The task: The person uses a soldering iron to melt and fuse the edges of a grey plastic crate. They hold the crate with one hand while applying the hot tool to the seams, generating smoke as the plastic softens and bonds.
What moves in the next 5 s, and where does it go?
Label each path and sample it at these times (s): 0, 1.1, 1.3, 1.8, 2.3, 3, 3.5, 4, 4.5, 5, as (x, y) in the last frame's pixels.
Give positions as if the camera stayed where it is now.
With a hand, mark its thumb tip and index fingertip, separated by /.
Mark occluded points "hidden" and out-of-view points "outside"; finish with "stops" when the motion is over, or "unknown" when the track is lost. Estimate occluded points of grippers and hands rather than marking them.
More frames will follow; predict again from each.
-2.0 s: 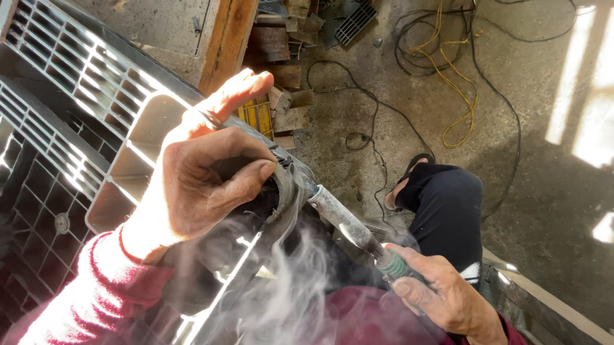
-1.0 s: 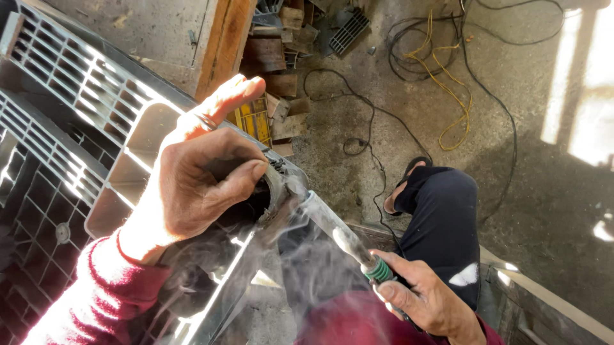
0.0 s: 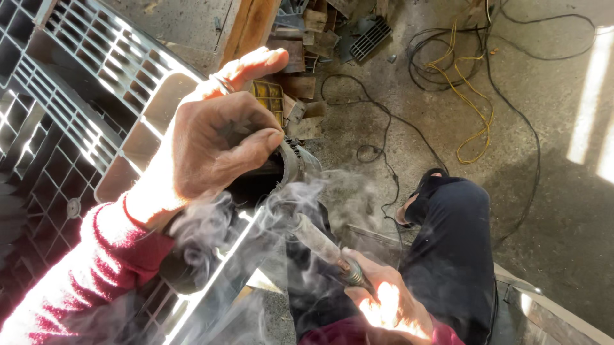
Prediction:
soldering iron with green grip: (334, 257) (355, 242) (355, 240) (357, 111) (316, 72) (317, 63) (303, 84) (226, 25) outside (203, 148)
grey plastic pallet crate: (101, 168) (100, 173) (95, 179) (49, 182) (17, 304) (87, 279) (93, 274) (125, 247) (124, 185) (175, 220)
left hand: (274, 137)/(272, 138) (254, 158)/(256, 155) (248, 161)/(252, 146) (234, 268)/(206, 219) (236, 285)/(204, 285) outside outside outside (121, 303)/(124, 278) outside
right hand: (352, 288)/(353, 251) (387, 284)/(371, 253) (388, 280)/(370, 247) (337, 186)/(344, 156) (331, 132)/(319, 121) (331, 112)/(322, 104) (322, 143)/(314, 123) (271, 90)/(268, 81) (281, 59)/(274, 46) (248, 205)/(232, 189)

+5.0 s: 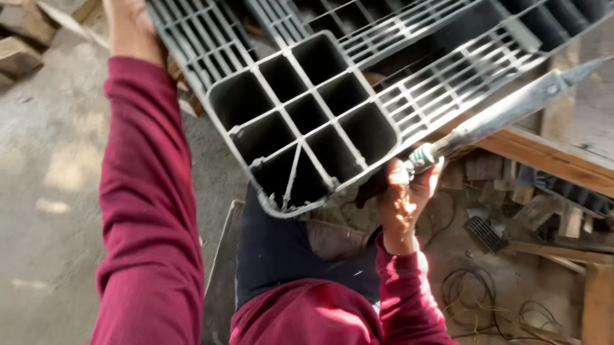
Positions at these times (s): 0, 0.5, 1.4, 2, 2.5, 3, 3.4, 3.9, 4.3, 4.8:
soldering iron with green grip: (470, 131) (379, 221) (342, 215) (348, 215) (357, 212) (365, 208) (359, 209) (339, 216) (341, 210) (339, 211)
grey plastic pallet crate: (355, 67) (335, 60) (335, 71) (330, 72) (329, 72) (328, 73) (327, 72) stops
right hand: (395, 166)/(412, 150) (355, 259)/(367, 238) (363, 250)/(366, 216) (370, 248)/(371, 211) (381, 248)/(382, 208) (388, 242)/(391, 202) (379, 241)/(382, 209) (358, 244)/(365, 215) (360, 231)/(367, 206) (360, 241)/(364, 207)

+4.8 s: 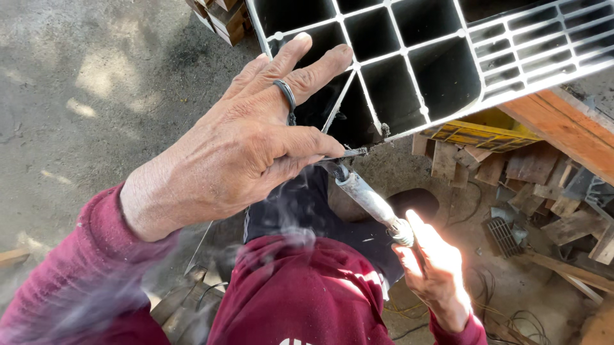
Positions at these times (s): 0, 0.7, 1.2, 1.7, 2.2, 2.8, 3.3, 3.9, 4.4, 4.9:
soldering iron with green grip: (382, 211) (395, 207) (392, 210) (385, 215) (389, 205) (387, 208) (388, 227) (370, 232) (381, 230) (391, 224)
left hand: (314, 172)/(335, 157) (316, 169)/(338, 159) (314, 170)/(339, 159) (315, 159)/(337, 136) (360, 108)/(368, 65) (382, 96)/(391, 77) (374, 110)/(382, 79) (369, 112)/(377, 72) (367, 111)/(378, 66) (369, 116)/(381, 70)
right hand: (396, 246)/(412, 213) (413, 242)/(424, 211) (408, 244)/(417, 215) (397, 247)/(411, 218) (403, 235)/(412, 208) (406, 239)/(416, 209) (399, 270)/(420, 233) (381, 270)/(403, 232) (390, 268)/(417, 229) (404, 256)/(426, 224)

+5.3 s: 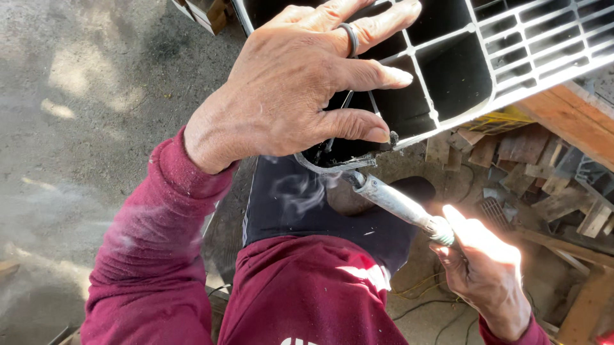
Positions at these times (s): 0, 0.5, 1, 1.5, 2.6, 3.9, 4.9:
soldering iron with green grip: (414, 213) (419, 204) (418, 203) (416, 206) (390, 224) (393, 227) (397, 232)
grey plastic pallet crate: (414, 58) (414, 58) (414, 58) (414, 58) (401, 46) (403, 52) (398, 53)
left hand: (385, 145)/(393, 86) (383, 152)/(401, 101) (383, 150)/(394, 103) (382, 150)/(397, 104) (327, 172)/(260, 105) (329, 177)/(270, 106) (330, 178)/(272, 104)
right hand: (434, 242)/(448, 208) (447, 229)/(452, 192) (441, 232)/(449, 194) (436, 235)/(445, 199) (428, 254)/(384, 240) (430, 259)/(384, 246) (437, 266)/(391, 247)

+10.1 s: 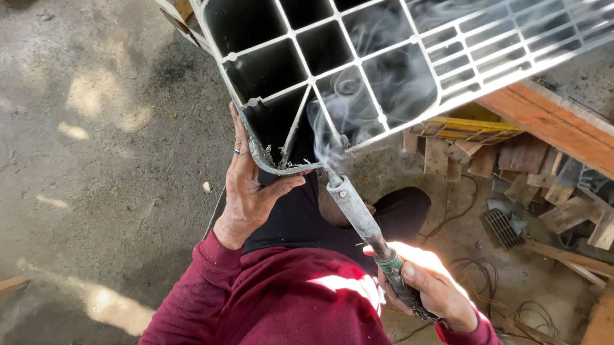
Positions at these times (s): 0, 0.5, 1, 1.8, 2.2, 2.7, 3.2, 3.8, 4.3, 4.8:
soldering iron with green grip: (372, 236) (373, 235) (369, 231) (365, 211) (359, 218) (355, 214) (357, 210) (355, 207) (353, 211) (351, 215)
left hand: (303, 181)/(246, 111) (305, 180)/(254, 111) (293, 182)/(240, 106) (255, 140)/(270, 129) (257, 141)/(273, 130) (262, 142)/(275, 131) (262, 142)/(273, 133) (261, 141)/(274, 133) (262, 141)/(275, 133) (258, 139)/(274, 128)
right hand: (407, 267)/(369, 252) (407, 264)/(366, 252) (380, 265)/(374, 236) (372, 240)/(380, 212) (363, 246)/(371, 216) (356, 238)/(363, 210) (361, 236)/(368, 208) (356, 231)/(363, 202) (357, 229)/(367, 204) (356, 235)/(368, 208)

